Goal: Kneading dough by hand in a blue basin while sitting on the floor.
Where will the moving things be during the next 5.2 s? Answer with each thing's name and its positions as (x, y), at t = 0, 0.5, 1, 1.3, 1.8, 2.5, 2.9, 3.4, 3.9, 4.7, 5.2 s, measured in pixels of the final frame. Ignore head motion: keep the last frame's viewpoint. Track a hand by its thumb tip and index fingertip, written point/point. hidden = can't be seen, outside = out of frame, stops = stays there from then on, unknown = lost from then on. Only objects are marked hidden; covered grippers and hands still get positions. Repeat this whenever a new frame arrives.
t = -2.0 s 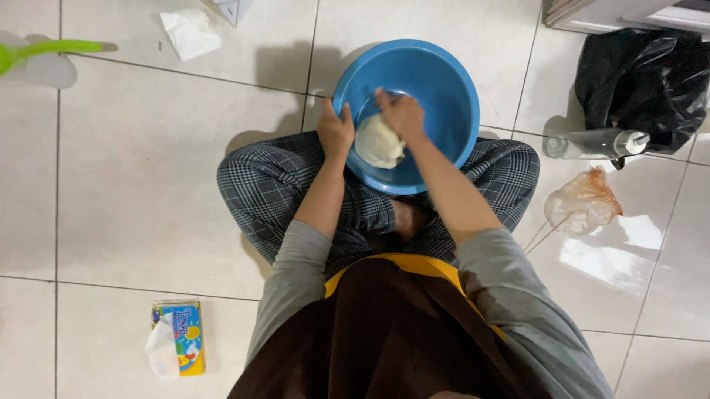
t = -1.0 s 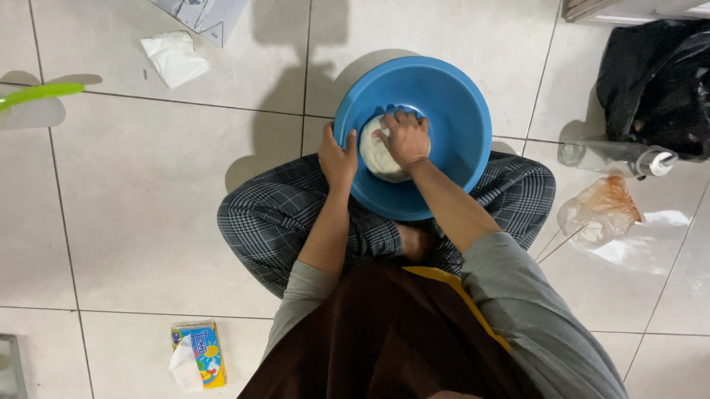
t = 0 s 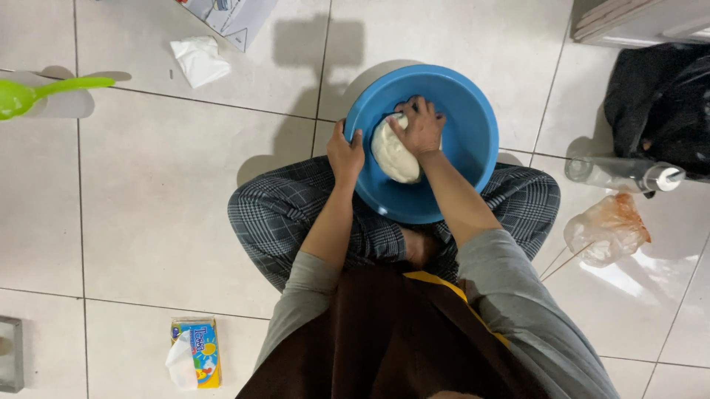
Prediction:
white dough ball: (397, 150) (395, 160) (409, 170) (422, 123) (409, 141) (391, 144) (388, 172) (402, 166) (398, 145) (409, 138) (411, 145)
left hand: (356, 129)/(346, 120) (355, 121)/(338, 111) (353, 129)/(340, 114) (354, 136)/(336, 119) (354, 113)/(341, 112) (357, 100)/(343, 99) (357, 99)/(343, 100) (355, 101)/(350, 105) (361, 102)/(353, 106) (366, 113)/(354, 109) (368, 114)/(359, 103)
right hand: (387, 119)/(400, 113) (390, 155)/(397, 133) (409, 180)/(420, 153) (412, 148)/(417, 129) (458, 125)/(456, 121) (366, 121)/(372, 117) (384, 192)/(387, 183) (397, 169)/(416, 170) (381, 128)/(398, 131) (402, 97)/(408, 98) (403, 113)/(410, 107)

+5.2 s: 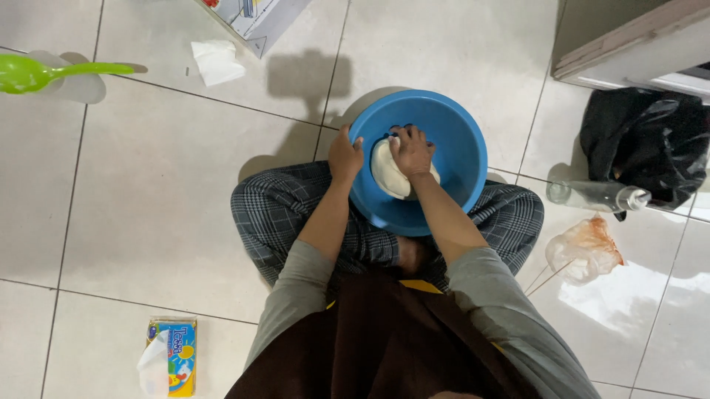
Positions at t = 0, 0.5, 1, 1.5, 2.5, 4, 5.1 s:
white dough ball: (396, 168) (393, 179) (403, 198) (407, 166) (382, 185) (387, 162) (382, 189)
left hand: (359, 137)/(350, 126) (353, 141)/(337, 129) (350, 144)/(338, 131) (348, 145)/(340, 132) (350, 134)/(345, 135) (353, 145)/(343, 139) (349, 142)/(338, 130)
right hand: (390, 139)/(397, 134) (377, 177)/(390, 155) (409, 204)/(416, 187) (402, 207)/(397, 199) (363, 192)/(368, 172) (379, 125)/(382, 129) (387, 210)/(387, 190)

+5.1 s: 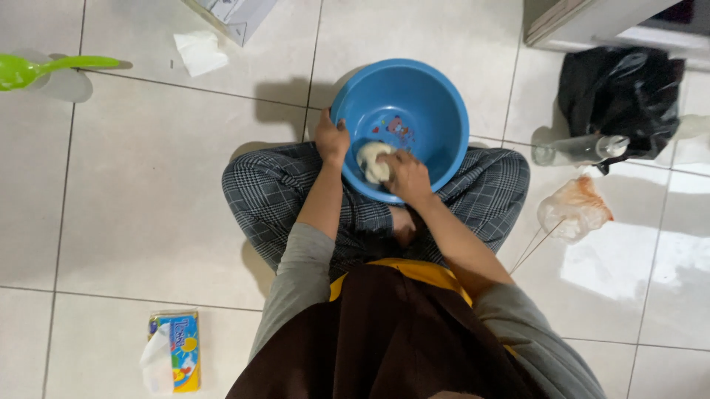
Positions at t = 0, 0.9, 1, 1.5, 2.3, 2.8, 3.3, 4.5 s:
white dough ball: (376, 162) (395, 141) (395, 139) (387, 147) (386, 166) (384, 155) (392, 144) (386, 162)
blue plastic basin: (399, 131) (398, 132) (398, 131) (398, 132) (399, 140) (400, 146) (403, 147) (400, 129)
left hand: (340, 119)/(328, 108) (338, 123)/(329, 112) (338, 122)/(330, 112) (338, 120)/(329, 109) (340, 126)/(328, 115) (341, 129)/(331, 119) (343, 133)/(334, 125) (341, 118)/(334, 106)
right hand: (382, 182)/(381, 161) (386, 177)/(380, 168) (398, 155)/(399, 151) (376, 124)/(382, 122) (357, 160)/(375, 157) (361, 130)/(376, 132) (377, 110)/(385, 116) (378, 170)/(388, 147)

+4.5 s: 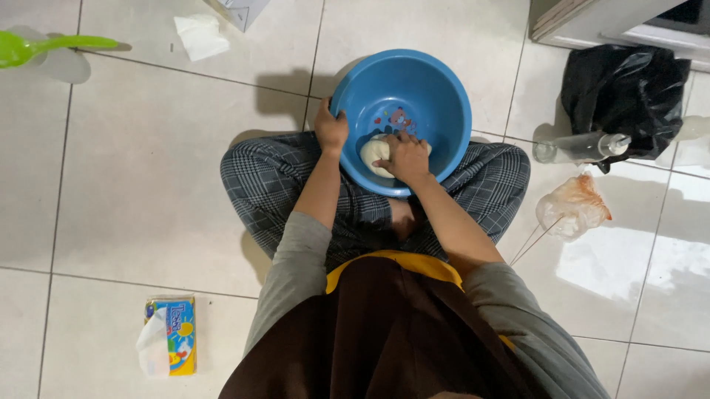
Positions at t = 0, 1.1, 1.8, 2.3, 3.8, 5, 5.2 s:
white dough ball: (385, 156) (393, 143) (382, 140) (369, 156) (385, 144) (393, 135) (393, 138)
left hand: (341, 110)/(334, 98) (339, 115)/(318, 100) (393, 237)/(381, 245) (351, 144)/(342, 138) (350, 103)/(342, 93) stops
right hand: (377, 164)/(387, 141) (395, 164)/(394, 159) (381, 118)/(414, 106) (363, 161)/(376, 149) (373, 134)/(381, 113) (408, 143)/(416, 131) (431, 123)/(426, 120)

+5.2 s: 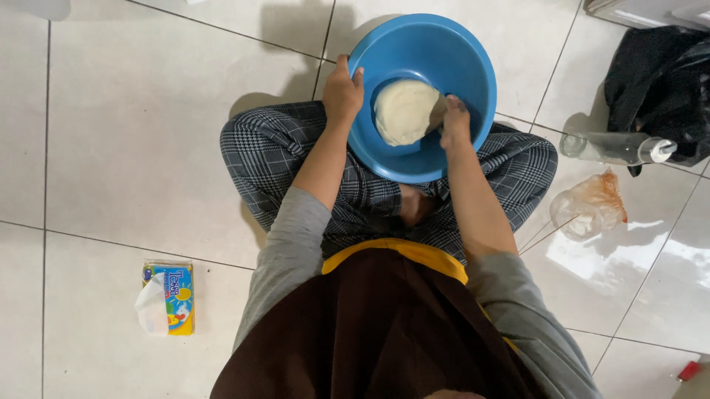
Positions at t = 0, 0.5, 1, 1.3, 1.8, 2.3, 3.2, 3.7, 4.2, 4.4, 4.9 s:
white dough ball: (407, 112) (379, 118) (387, 130) (388, 124) (396, 111) (401, 102) (396, 128) (394, 132) (406, 137) (405, 133) (403, 120)
left hand: (357, 71)/(349, 63) (359, 67)/(348, 62) (359, 66)/(349, 66) (361, 67)/(344, 62) (367, 66)/(353, 62) (370, 64)/(356, 61) (360, 74)/(347, 57) (356, 76)/(349, 63) (357, 77)/(341, 66) (357, 80)/(346, 71) (359, 84)/(346, 74)
right hand: (452, 99)/(446, 94) (373, 87)/(383, 91) (396, 142)/(392, 127) (380, 122)/(399, 113) (386, 87)/(402, 82) (398, 68)/(412, 68) (393, 129)/(408, 128) (391, 133)/(388, 110) (395, 159)/(397, 148) (392, 149)/(388, 119) (386, 112)/(395, 100)

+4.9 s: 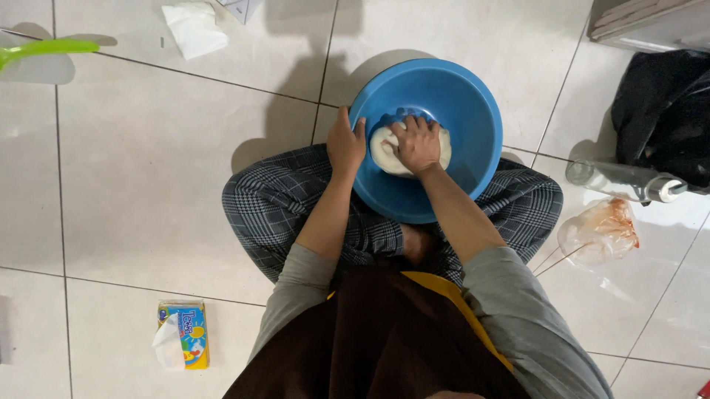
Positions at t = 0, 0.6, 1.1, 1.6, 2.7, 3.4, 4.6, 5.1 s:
white dough ball: (406, 150) (413, 134) (413, 136) (417, 159) (407, 148) (403, 136) (416, 160) (413, 134)
blue plastic basin: (424, 141) (431, 139) (432, 128) (422, 123) (421, 127) (423, 136) (428, 128) (424, 126)
left hand: (361, 118)/(347, 109) (367, 118)/(356, 110) (365, 98)/(349, 86) (360, 99)/(346, 83) (358, 105)/(347, 92) (357, 125)/(346, 106) (358, 117)/(354, 98) (355, 116)/(350, 97)
right hand: (389, 142)/(397, 131) (392, 121)/(399, 110) (396, 139)/(401, 123) (424, 158)/(431, 141) (380, 146)/(375, 131) (375, 106)/(382, 111) (412, 171)/(426, 150) (421, 150)/(434, 132)

